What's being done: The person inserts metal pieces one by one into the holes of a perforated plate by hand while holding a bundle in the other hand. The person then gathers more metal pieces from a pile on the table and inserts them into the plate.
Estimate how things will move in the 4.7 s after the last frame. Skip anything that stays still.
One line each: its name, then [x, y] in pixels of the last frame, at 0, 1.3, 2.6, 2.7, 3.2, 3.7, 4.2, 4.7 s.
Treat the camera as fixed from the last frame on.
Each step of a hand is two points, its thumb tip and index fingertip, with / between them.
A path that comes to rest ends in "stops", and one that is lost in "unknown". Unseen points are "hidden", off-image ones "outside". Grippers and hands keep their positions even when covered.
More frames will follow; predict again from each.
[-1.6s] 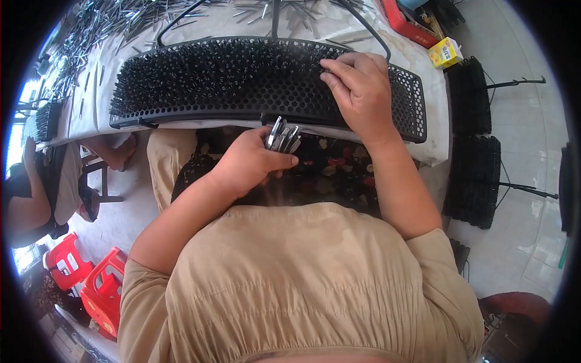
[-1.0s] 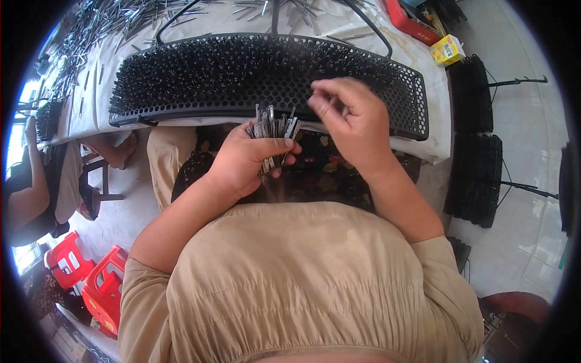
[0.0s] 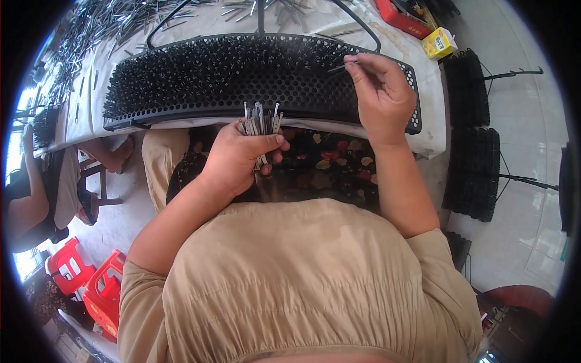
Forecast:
bundle of thin metal pieces: [261, 130] [265, 131] [270, 134] stops
thin metal pieces: hidden hidden [355, 70] [355, 71] [342, 74] hidden hidden hidden
left hand: [281, 136]/[278, 133] [287, 140]/[287, 133] [289, 144]/[288, 141] [290, 141]/[288, 140] [289, 141]/[288, 138] [289, 141]/[287, 138] [289, 140]/[294, 127] [288, 139]/[291, 132]
right hand: [351, 63]/[358, 57] [294, 128]/[290, 116] [364, 71]/[369, 63] [364, 73]/[368, 65] [349, 74]/[351, 65] [349, 73]/[350, 66] [355, 76]/[356, 70] [323, 107]/[325, 92]

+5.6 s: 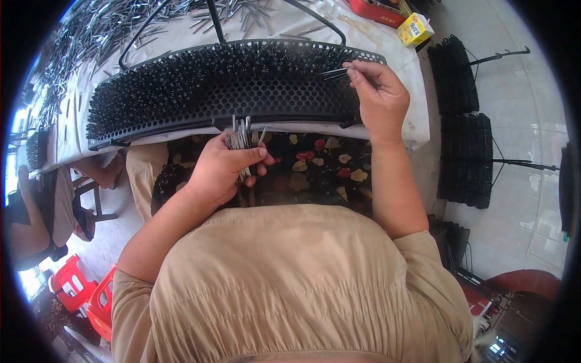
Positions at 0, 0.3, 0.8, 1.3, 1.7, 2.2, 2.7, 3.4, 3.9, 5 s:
bundle of thin metal pieces: [242, 143] [241, 142] [241, 145] [241, 145] [243, 147] [239, 144] [214, 146] [202, 145] [197, 146] [207, 144]
left hand: [263, 150]/[261, 146] [261, 148]/[259, 144] [262, 151]/[259, 147] [262, 154]/[258, 149] [262, 153]/[261, 151] [258, 151]/[259, 144] [239, 149]/[242, 135] [218, 144]/[220, 138] [210, 144]/[215, 144] [222, 146]/[223, 148]
right hand: [353, 70]/[355, 63] [355, 69]/[357, 65] [340, 77]/[339, 70] [335, 73]/[337, 65] [343, 73]/[346, 67] [332, 74]/[331, 66] [227, 139]/[223, 129] [218, 129]/[214, 110] [238, 77]/[238, 67] [223, 72]/[217, 56]

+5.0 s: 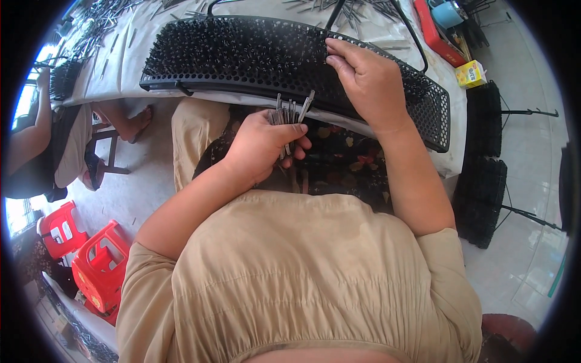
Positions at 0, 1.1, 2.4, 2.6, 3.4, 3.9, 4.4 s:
bundle of thin metal pieces: [288, 119] [289, 118] [291, 132] [286, 135] [264, 145] [248, 152] [287, 66]
left hand: [305, 126]/[303, 128] [307, 127]/[306, 126] [308, 140]/[304, 140] [301, 138]/[297, 139] [321, 185]/[335, 170] [258, 151]/[273, 159] [300, 62]/[311, 76]
right hand: [331, 58]/[331, 41] [339, 67]/[339, 48] [351, 72]/[348, 58] [350, 79]/[346, 63] [252, 208]/[246, 205] [267, 227]/[259, 223] [303, 152]/[302, 145]

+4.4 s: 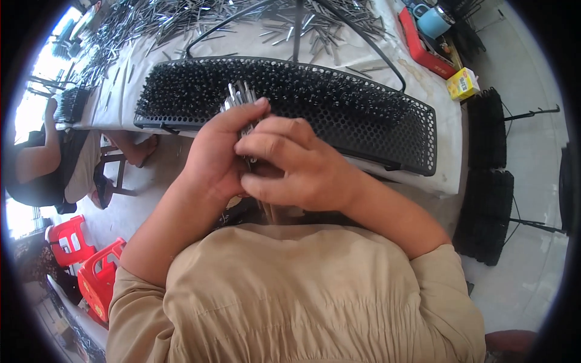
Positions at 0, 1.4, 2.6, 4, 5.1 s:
bundle of thin metal pieces: [242, 109] [285, 156] [293, 166] stops
left hand: [258, 102]/[267, 116] [298, 163]/[299, 159] [305, 174]/[304, 168] [308, 177]/[306, 172] [308, 175]/[308, 171]
right hand: [263, 189]/[259, 184] [330, 105]/[325, 90] [337, 105]/[344, 102] [347, 107]/[346, 94] [369, 112]/[373, 97]

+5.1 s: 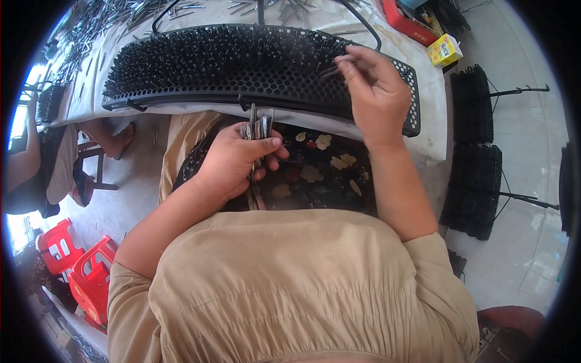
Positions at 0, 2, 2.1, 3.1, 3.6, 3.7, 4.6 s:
thin metal pieces: hidden [290, 117] [288, 118] [354, 67] [350, 68] [353, 65] hidden
right hand: [337, 67]/[341, 52] [284, 122]/[279, 110] [283, 123]/[278, 110] [359, 67]/[363, 53] [354, 68]/[357, 55] [354, 68]/[356, 55] [363, 67]/[364, 51]

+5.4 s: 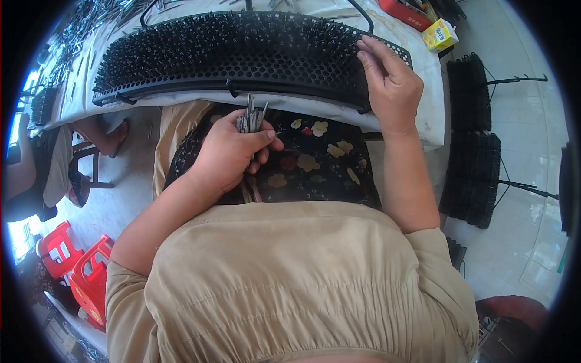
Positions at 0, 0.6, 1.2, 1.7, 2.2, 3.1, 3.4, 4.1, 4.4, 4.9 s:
bundle of thin metal pieces: [251, 124] [252, 124] [253, 124] [220, 132] [205, 145] [207, 96] [164, 65] [208, 104] [211, 104] hidden
thin metal pieces: hidden hidden hidden hidden hidden hidden hidden hidden [244, 62] [258, 42]
left hand: [271, 133]/[269, 129] [271, 133]/[268, 129] [271, 133]/[269, 129] [234, 121]/[243, 128] [221, 149]/[225, 148] [218, 94]/[223, 97] [177, 58]/[190, 57] [221, 103]/[224, 103] [229, 104]/[231, 104] unknown
right hand: [364, 54]/[365, 38] [366, 53]/[369, 39] [357, 55]/[355, 41] [286, 36]/[277, 24] [226, 35]/[224, 27] [250, 37]/[257, 30] [249, 34]/[254, 27] [235, 65]/[232, 57] [254, 49]/[251, 41] [271, 35]/[269, 28]

